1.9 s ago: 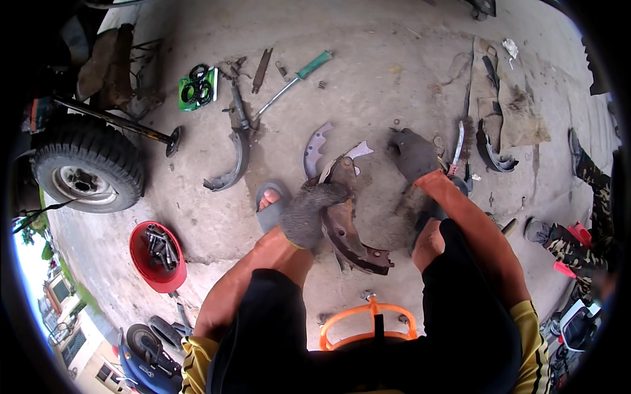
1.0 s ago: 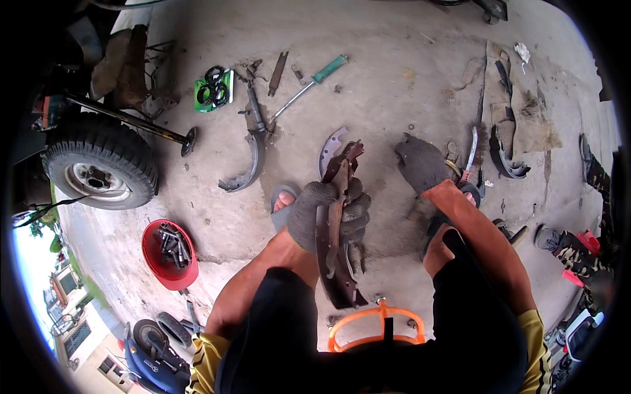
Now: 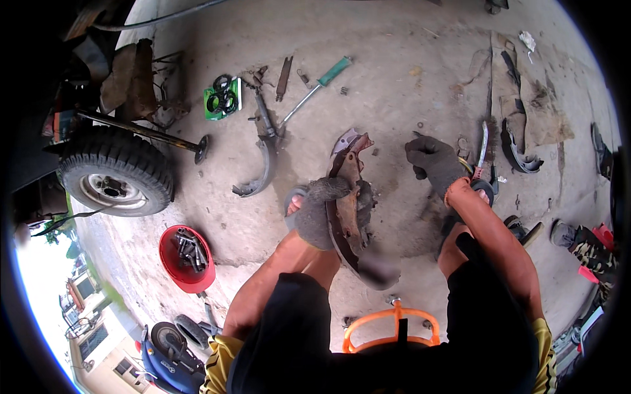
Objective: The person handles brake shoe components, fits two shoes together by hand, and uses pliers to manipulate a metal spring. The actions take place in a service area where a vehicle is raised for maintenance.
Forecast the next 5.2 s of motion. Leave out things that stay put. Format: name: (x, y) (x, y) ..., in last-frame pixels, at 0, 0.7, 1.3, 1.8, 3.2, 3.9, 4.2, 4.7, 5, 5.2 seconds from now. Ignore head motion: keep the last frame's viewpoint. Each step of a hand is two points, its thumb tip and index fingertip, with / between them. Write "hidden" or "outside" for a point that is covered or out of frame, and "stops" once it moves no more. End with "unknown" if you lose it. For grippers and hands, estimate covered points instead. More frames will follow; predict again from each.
rusty brake shoe with lever: (345, 219) (348, 218) (365, 201) (368, 230) (377, 182) (374, 184) (373, 185) (377, 189) (386, 226) (388, 231)
left hand: (341, 182)/(354, 176) (339, 193)/(343, 185) (346, 212)/(334, 190) (355, 238)/(355, 208) (385, 196)/(374, 179) (383, 199)/(369, 181) (378, 204)/(370, 183) (389, 206)/(382, 182) (382, 202)/(393, 191) (374, 208)/(397, 190)
right hand: (409, 155)/(406, 151) (384, 162)/(382, 154) (387, 152)/(382, 144) (403, 148)/(400, 145) (403, 183)/(401, 170) (399, 178)/(399, 169) (395, 173)/(392, 172) (398, 174)/(389, 172) (406, 170)/(395, 170) (404, 174)/(392, 170)

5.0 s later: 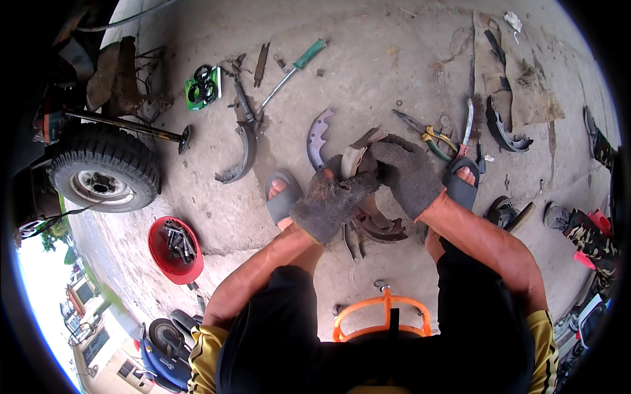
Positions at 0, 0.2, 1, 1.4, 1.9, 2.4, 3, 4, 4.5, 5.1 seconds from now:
rusty brake shoe with lever: (363, 205) (363, 209) (345, 211) (349, 210) (346, 212) (352, 211) (374, 164) (389, 202) (381, 197) (381, 193)
left hand: (358, 180)/(370, 169) (346, 184)/(367, 163) (333, 178)/(348, 168) (341, 178)/(352, 165) (332, 184)/(349, 169) (339, 179)/(360, 165) (366, 199)/(368, 173) (388, 183)/(381, 149) (374, 187)/(370, 167) (371, 185)/(366, 162)
right hand: (380, 146)/(369, 146) (377, 149)/(365, 147) (372, 152)/(368, 156) (372, 153)/(369, 149) (370, 154)/(368, 149) (366, 154)/(373, 143) (382, 157)/(371, 138) (396, 163)/(381, 146) (382, 184)/(380, 154) (389, 177)/(379, 151)

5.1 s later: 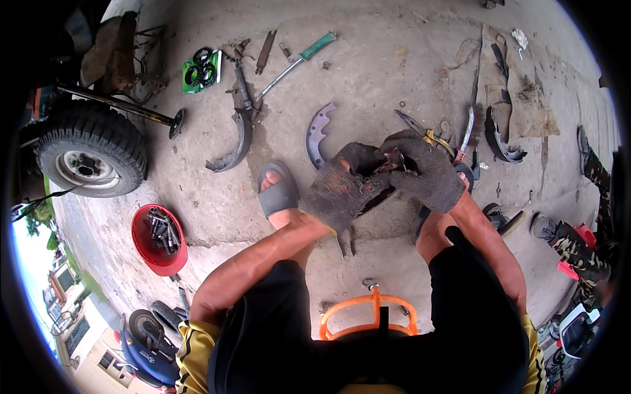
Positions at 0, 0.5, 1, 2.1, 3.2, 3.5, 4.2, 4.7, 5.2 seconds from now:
rusty brake shoe with lever: (383, 192) (373, 174) (375, 205) (402, 204) (401, 190) (397, 187) (392, 176) (387, 153) (385, 143)
left hand: (372, 183)/(369, 160) (362, 193)/(362, 160) (365, 198)/(367, 171) (323, 172)/(364, 172) (372, 184)/(376, 171) (372, 181)/(374, 163) (356, 188)/(362, 177) (336, 180)/(344, 165) (328, 180)/(338, 156)
right hand: (392, 176)/(384, 150) (384, 179)/(375, 139) (383, 175)/(372, 150) (392, 179)/(377, 162) (391, 154)/(379, 145) (387, 159)/(376, 145) (404, 145)/(397, 130) (405, 110)/(407, 105) (408, 104)/(411, 99)

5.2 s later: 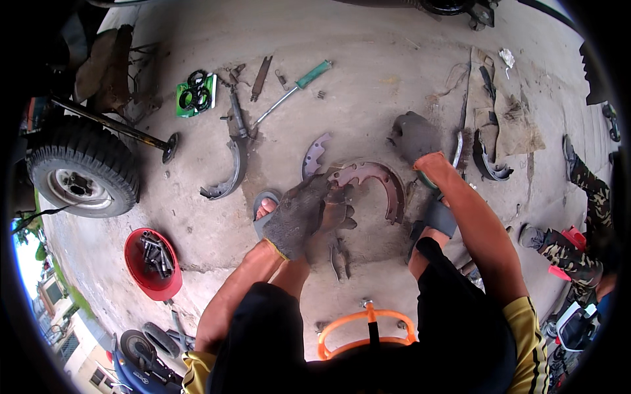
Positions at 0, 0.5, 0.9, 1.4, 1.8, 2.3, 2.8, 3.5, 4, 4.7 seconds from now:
rusty brake shoe with lever: (379, 173) (473, 147) hidden (513, 359) (502, 372) outside (467, 392) outside outside (473, 373)
left hand: (324, 210)/(333, 186) (301, 201)/(351, 149) unknown
right hand: (398, 131)/(402, 126) (584, 165)/(566, 135) unknown

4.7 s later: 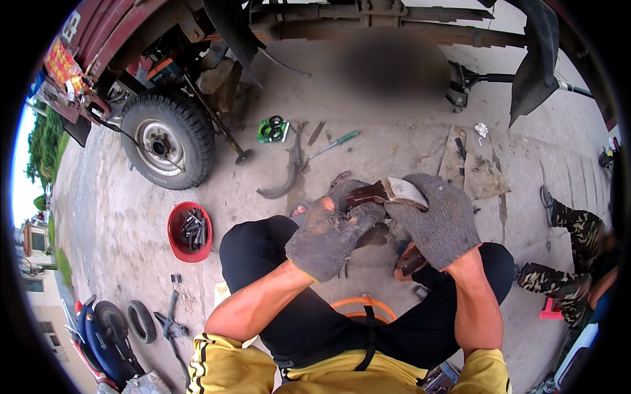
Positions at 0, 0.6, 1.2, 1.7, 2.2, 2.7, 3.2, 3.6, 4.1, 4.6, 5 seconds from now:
rusty brake shoe with lever: (402, 193) (388, 193) (381, 201) (395, 256) (398, 257) (374, 243) (371, 258) (363, 249) (363, 252) (364, 235) (377, 174)
left hand: (364, 218)/(372, 203) (361, 222)/(359, 191) (351, 225)/(352, 202) (347, 246)/(354, 216) (350, 243)/(353, 221) (324, 265)/(332, 229) (294, 273)/(309, 254) (295, 270)/(305, 251) (298, 276)/(305, 257) (308, 265)/(310, 247) (332, 220)/(326, 191)
right hand: (393, 206)/(407, 187) (381, 208)/(388, 184) (375, 215)/(383, 194) (370, 221)/(376, 206) (365, 224)/(374, 212) (415, 175)/(417, 172) (406, 208)/(411, 199) (409, 207)/(411, 198) (390, 191)/(392, 189) (388, 185)/(391, 184) (417, 106)/(419, 105)

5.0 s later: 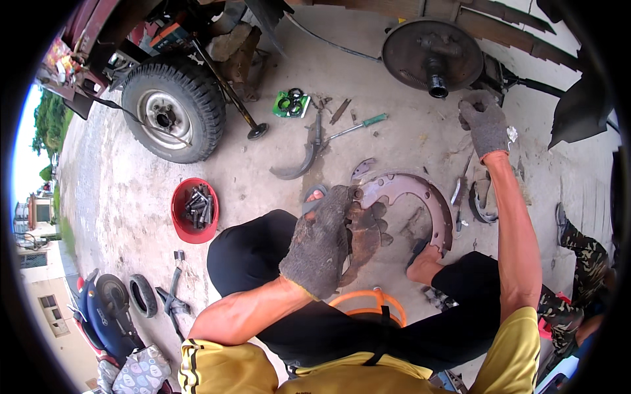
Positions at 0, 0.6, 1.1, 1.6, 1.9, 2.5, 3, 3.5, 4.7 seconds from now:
rusty brake shoe with lever: (418, 188) (430, 175) (445, 169) (444, 170) (438, 170) (400, 159) (440, 154) (453, 158) (444, 157)
left hand: (360, 234)/(357, 200) (393, 205)/(390, 189) (397, 232)/(389, 182) (398, 237)/(390, 181) (391, 236)/(386, 186) (388, 208)/(382, 178) (345, 168)/(377, 169) (401, 197)/(388, 179) (373, 179)/(380, 187)
right hand: (461, 106)/(463, 104) (426, 208)/(429, 190) (387, 219)/(381, 202) (382, 222)/(377, 205) (382, 221)/(379, 205) (425, 184)/(420, 161) (416, 200)/(421, 172) (417, 194)/(413, 176) (407, 196)/(404, 174)

